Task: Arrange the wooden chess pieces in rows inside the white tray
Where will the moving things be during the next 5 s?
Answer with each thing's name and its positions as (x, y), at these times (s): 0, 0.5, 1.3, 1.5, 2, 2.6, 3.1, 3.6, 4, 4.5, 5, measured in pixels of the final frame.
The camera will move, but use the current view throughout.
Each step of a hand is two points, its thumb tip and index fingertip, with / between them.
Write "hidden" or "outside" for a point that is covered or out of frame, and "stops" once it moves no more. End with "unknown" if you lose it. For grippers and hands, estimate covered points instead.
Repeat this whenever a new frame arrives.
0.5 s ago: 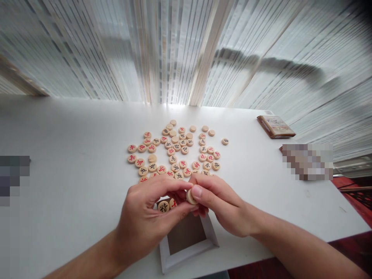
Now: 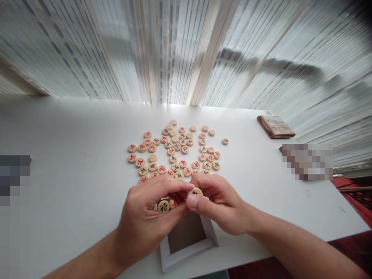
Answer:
round wooden chess piece with black character: (195, 195) (192, 193) (187, 189) (190, 185) (187, 189) (190, 188) (191, 188) (190, 187) (191, 188) (190, 189) (188, 187)
left hand: (191, 200)/(198, 192) (192, 201)/(195, 186) (187, 193)/(184, 184) (184, 188)/(178, 184) (203, 209)/(195, 193) (191, 193)/(191, 183) (190, 189)/(193, 178) (190, 186)/(190, 176) (190, 189)/(191, 180) (195, 198)/(196, 180) (189, 191)/(193, 176)
right hand: (181, 206)/(203, 207) (191, 190)/(200, 209) (183, 198)/(184, 188) (189, 195)/(184, 179) (187, 199)/(178, 182) (187, 196)/(190, 185) (184, 201)/(193, 185) (184, 203)/(192, 188) (184, 203)/(193, 190) (184, 191)/(196, 191) (187, 208)/(191, 188)

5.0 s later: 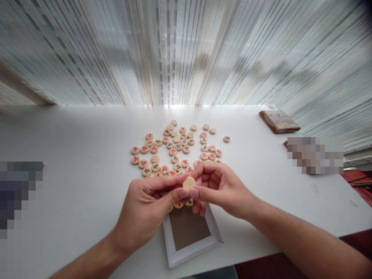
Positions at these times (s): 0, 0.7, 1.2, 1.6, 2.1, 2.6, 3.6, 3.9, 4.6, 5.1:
round wooden chess piece with black character: (189, 184) (190, 189) (187, 186) (192, 172) (193, 184) (193, 178) (204, 166) (205, 169) (221, 203) (190, 207)
shallow white tray: (190, 226) (190, 226) (190, 226) (190, 226) (190, 224) (194, 217) (196, 212) stops
left hand: (190, 189)/(193, 174) (192, 188)/(196, 181) (180, 179)/(182, 175) (168, 186)/(165, 193) (179, 269)/(155, 240) (175, 256)/(170, 239) (195, 195)/(194, 183) (195, 196)/(194, 186) (188, 195)/(188, 181) (164, 178)/(170, 178)
right hand: (188, 205)/(193, 186) (184, 204)/(193, 191) (185, 199)/(185, 182) (187, 182)/(190, 170) (183, 192)/(191, 184) (190, 184)/(187, 176) (201, 173)/(202, 165) (204, 175)/(203, 166) (232, 210)/(215, 206) (196, 211)/(187, 210)

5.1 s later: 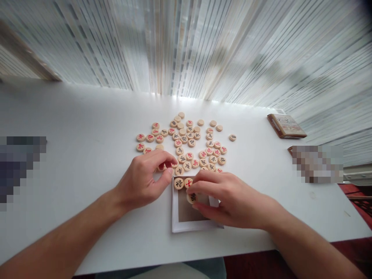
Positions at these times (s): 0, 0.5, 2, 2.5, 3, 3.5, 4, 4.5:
round wooden chess piece with black character: (192, 198) (180, 197) (178, 194) stops
left hand: (169, 167)/(175, 168) (170, 167)/(175, 175) (141, 134)/(147, 138) (162, 147)/(163, 151) (156, 143)/(158, 145) (161, 154)/(163, 157) (163, 157)/(166, 161) (160, 152)/(162, 154)
right hand: (198, 202)/(189, 200) (185, 200)/(181, 201) (221, 142)/(219, 149) (213, 148)/(210, 151) (219, 140)/(218, 131) (218, 139)/(216, 136) (217, 143)/(215, 141) (232, 130)/(226, 132)

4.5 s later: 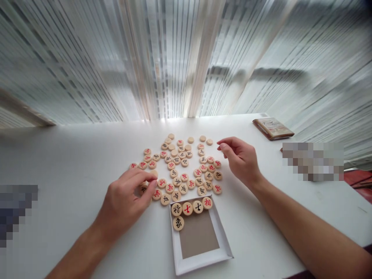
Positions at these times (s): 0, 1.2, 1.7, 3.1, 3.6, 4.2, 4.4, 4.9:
round wooden chess piece with black character: (164, 146) (164, 146) (164, 146) (164, 145) (177, 166) (191, 192) (194, 195) (195, 199)
left hand: (155, 181)/(156, 182) (154, 180)/(156, 181) (135, 167)/(136, 166) (167, 146)/(166, 146) (182, 163)/(179, 162) (192, 193)/(191, 180) (197, 197)/(195, 182) (197, 200)/(197, 186)
right hand: (222, 145)/(217, 147) (215, 149)/(211, 150) (216, 149)/(211, 149) (212, 154)/(208, 155) (211, 160)/(205, 162) (189, 201)/(196, 205) (192, 198)/(199, 209) (195, 195)/(202, 212)

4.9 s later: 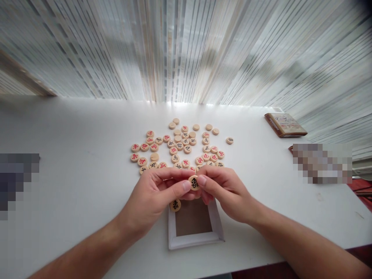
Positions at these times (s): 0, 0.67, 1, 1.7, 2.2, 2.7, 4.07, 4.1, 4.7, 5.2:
round wooden chess piece with black character: (194, 183) (200, 185) (204, 188) (203, 194) (203, 193) (203, 196) (203, 197) (203, 196) (197, 182) (198, 181)
left hand: (196, 184)/(197, 171) (200, 185)/(204, 175) (203, 194)/(207, 186) (201, 201)/(212, 185) (197, 198)/(208, 187) (200, 202)/(211, 188) (199, 203)/(209, 189) (199, 203)/(209, 188) (198, 191)/(201, 174) (198, 188)/(201, 171)
right hand: (195, 179)/(200, 196) (193, 191)/(199, 202) (193, 191)/(203, 208) (201, 186)/(211, 211) (191, 200)/(205, 211) (200, 187)/(209, 213) (200, 196)/(210, 216) (200, 197)/(210, 216) (200, 181)/(204, 200) (199, 180)/(200, 195)

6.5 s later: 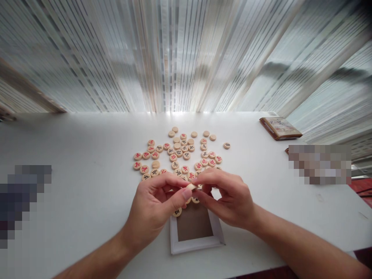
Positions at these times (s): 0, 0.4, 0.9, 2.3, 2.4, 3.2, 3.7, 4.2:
round wooden chess piece with black character: (191, 188) (193, 188) (193, 188) (197, 190) (197, 191) stops
left hand: (193, 191)/(191, 188) (196, 190)/(193, 186) (196, 187)/(204, 179) (200, 191)/(201, 179) (200, 192)/(201, 180) (201, 195)/(202, 181) (201, 195)/(203, 180) (199, 192)/(202, 179)
right hand: (194, 193)/(192, 188) (195, 192)/(193, 189) (191, 195)/(192, 186) (192, 195)/(200, 186) (192, 195)/(201, 186) (193, 202)/(204, 188) (192, 200)/(203, 188) (189, 207)/(202, 186)

